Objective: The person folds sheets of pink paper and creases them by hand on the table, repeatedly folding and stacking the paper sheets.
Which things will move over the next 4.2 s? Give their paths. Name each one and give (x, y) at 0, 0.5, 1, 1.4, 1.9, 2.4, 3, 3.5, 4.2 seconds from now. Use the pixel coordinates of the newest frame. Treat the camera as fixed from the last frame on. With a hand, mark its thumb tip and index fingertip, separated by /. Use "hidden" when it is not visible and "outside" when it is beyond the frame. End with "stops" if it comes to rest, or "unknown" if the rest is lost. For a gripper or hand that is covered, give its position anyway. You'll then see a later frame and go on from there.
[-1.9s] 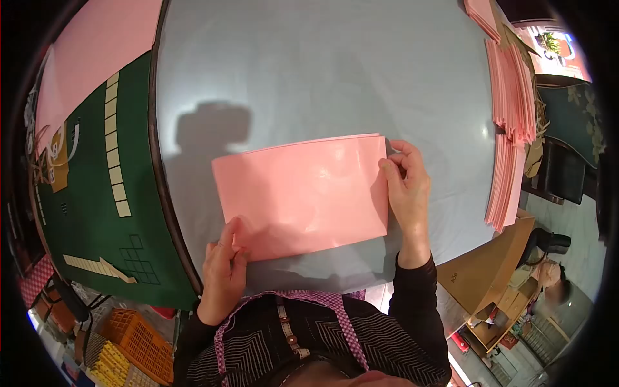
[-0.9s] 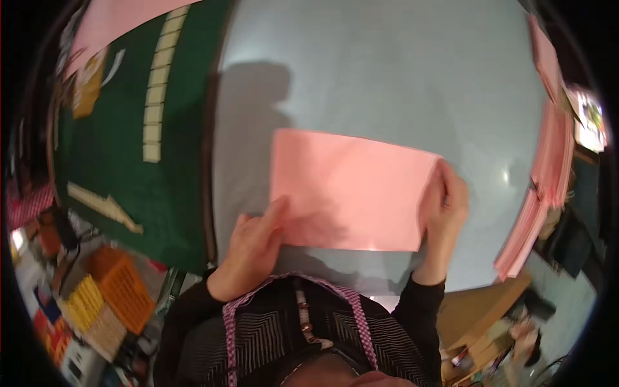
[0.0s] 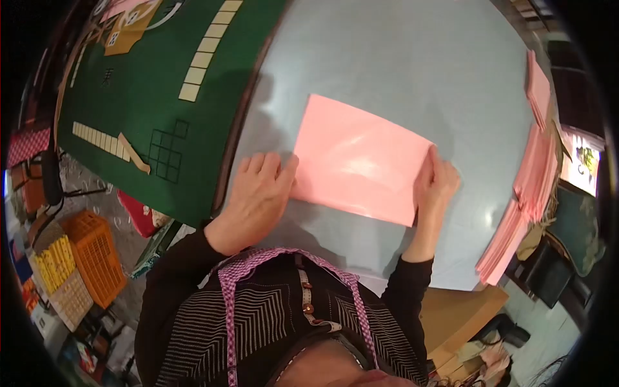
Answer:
folded pink paper: (361, 161) (348, 153) (360, 159) (368, 167) (374, 173) (384, 178) (382, 176) (379, 176) (374, 173)
left hand: (282, 189)/(294, 165) (439, 198)/(435, 161) (403, 176)/(399, 129) (377, 156)/(374, 114) (377, 157)/(378, 118) (373, 153)/(375, 113) (371, 150)/(374, 111) (373, 154)/(375, 113) (376, 155)/(377, 115)
right hand: (432, 159)/(433, 146) (424, 166)/(426, 161) (430, 161)/(430, 149) (432, 165)/(434, 153) (430, 180)/(436, 159) (425, 233)/(422, 220) (412, 231)/(406, 232) (432, 213)/(433, 206) (388, 242)/(420, 220)

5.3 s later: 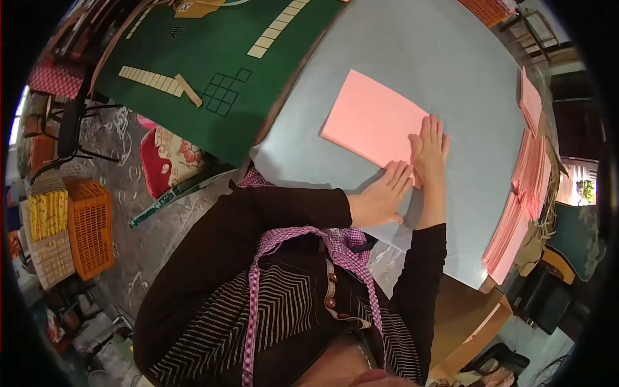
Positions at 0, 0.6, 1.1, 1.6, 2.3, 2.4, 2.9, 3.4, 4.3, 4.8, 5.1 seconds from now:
folded pink paper: (377, 126) (377, 125) (391, 129) (393, 131) (390, 131) (390, 130) (388, 134) (386, 133) (433, 153) (434, 147) (427, 140)
left hand: (400, 220)/(408, 178) (346, 187)/(336, 139) (378, 146)/(381, 108) (375, 144)/(379, 109) (377, 104)/(379, 75) (389, 106)/(386, 83) (382, 96)/(380, 87) (380, 100)/(379, 94) (412, 122)/(405, 113) (412, 106)/(408, 94) (383, 73)/(375, 73)
right hand: (414, 135)/(428, 118) (416, 135)/(427, 118) (415, 135)/(432, 119) (425, 176)/(441, 156) (406, 200)/(424, 178) (405, 200)/(423, 178) (405, 200)/(420, 177) (405, 199)/(419, 177) (456, 173)/(457, 153) (469, 171)/(467, 157) (485, 162)/(479, 152)

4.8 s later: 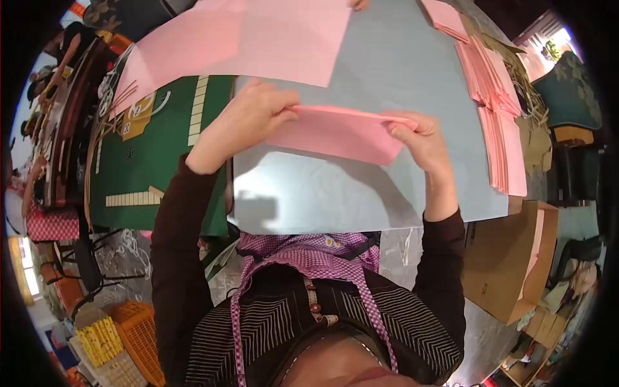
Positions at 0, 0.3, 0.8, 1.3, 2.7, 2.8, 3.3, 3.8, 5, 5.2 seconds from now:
folded pink paper: (337, 133) (323, 131) (317, 142) (311, 148) (310, 145) (312, 145) (320, 142) (314, 143) (335, 137) (347, 138)
left hand: (294, 116)/(285, 110) (267, 105)/(264, 109) (280, 146)/(293, 137) (270, 149)/(273, 135) (296, 170)/(274, 139) (313, 180)/(296, 146) (347, 222)/(360, 191) (343, 227)/(353, 194) (331, 153)/(339, 145) (338, 148)/(347, 142)
right hand: (387, 127)/(379, 116) (400, 106)/(393, 102) (397, 110)/(383, 106) (377, 123)/(371, 124) (371, 127)/(370, 130) (371, 128)/(369, 130) (372, 130)/(369, 132) (373, 127)/(372, 132) (399, 129)/(398, 130) (403, 158)/(394, 131)

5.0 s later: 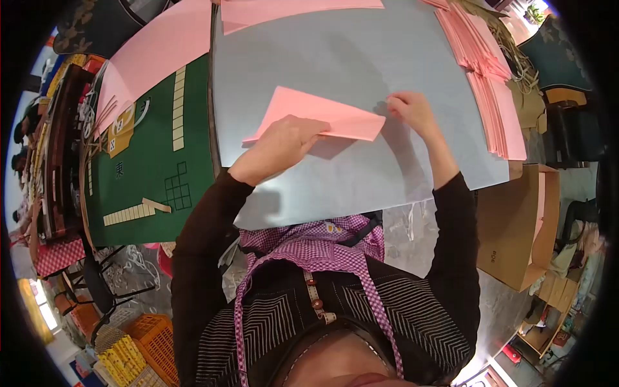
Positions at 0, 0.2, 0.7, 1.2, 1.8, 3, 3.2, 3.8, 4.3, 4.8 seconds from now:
folded pink paper: (317, 118) (328, 117) (375, 139) (511, 144) (532, 115) (507, 116) (505, 114) (500, 110) stops
left hand: (316, 136)/(325, 126) (323, 130)/(332, 122) (366, 137)/(362, 133) (321, 109)/(320, 105) unknown
right hand: (386, 102)/(386, 103) (394, 132)/(380, 104) (404, 149)/(404, 144) (552, 146)/(550, 144) (541, 133)/(540, 133) (503, 130)/(507, 134) (492, 119)/(502, 108) (429, 70)/(433, 53) (283, 102)/(279, 88) (281, 114)/(278, 98)

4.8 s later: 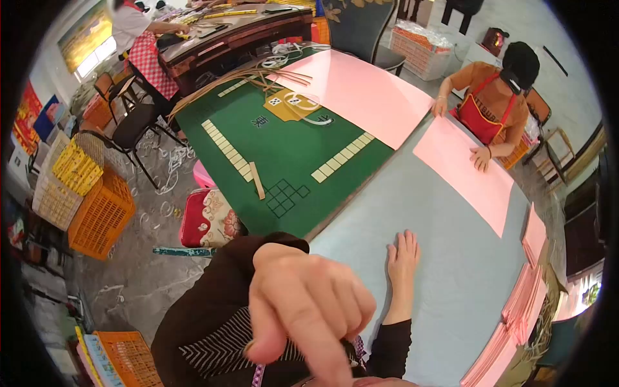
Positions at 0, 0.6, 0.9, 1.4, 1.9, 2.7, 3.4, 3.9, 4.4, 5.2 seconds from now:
large pink paper sheet: (358, 92) (358, 92) (358, 92) (358, 92) (358, 92) (361, 105) stops
left hand: (261, 352)/(336, 379) (280, 345)/(318, 360) (369, 191)/(360, 194) (386, 150)/(391, 139) (390, 150)/(392, 141) (393, 143)/(391, 142) (391, 140)/(390, 136) (391, 138)/(395, 129) (391, 138)/(394, 137) (393, 141)/(393, 141)
right hand: (392, 246)/(401, 235) (394, 247)/(402, 236) (399, 235)/(403, 227) (401, 169)/(404, 163) (399, 155)/(402, 149) stops

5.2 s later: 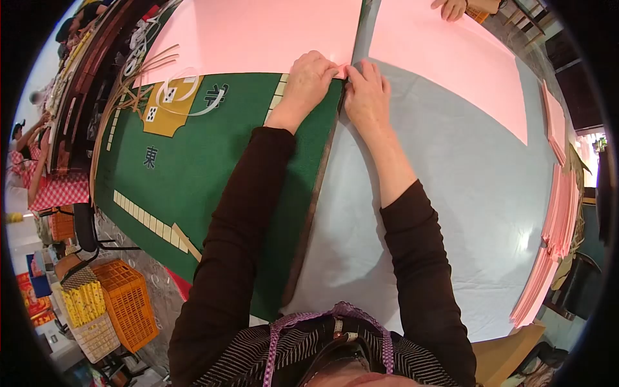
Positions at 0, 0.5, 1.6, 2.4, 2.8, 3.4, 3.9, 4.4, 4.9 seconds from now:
large pink paper sheet: (259, 31) (260, 30) (266, 30) (270, 25) (269, 22) (268, 21) (262, 23) stops
left hand: (334, 69)/(332, 67) (334, 68)/(329, 66) (336, 69)/(326, 66) (336, 69)/(327, 66) (334, 65)/(326, 67) (324, 58)/(319, 57) (330, 62)/(323, 61) (332, 66)/(318, 51) (331, 62)/(328, 57)
right hand: (351, 84)/(348, 68) (351, 83)/(347, 65) (351, 77)/(349, 57) (346, 69)/(339, 58) (347, 69)/(339, 59) (350, 63)/(344, 47) (341, 54)/(331, 48) stops

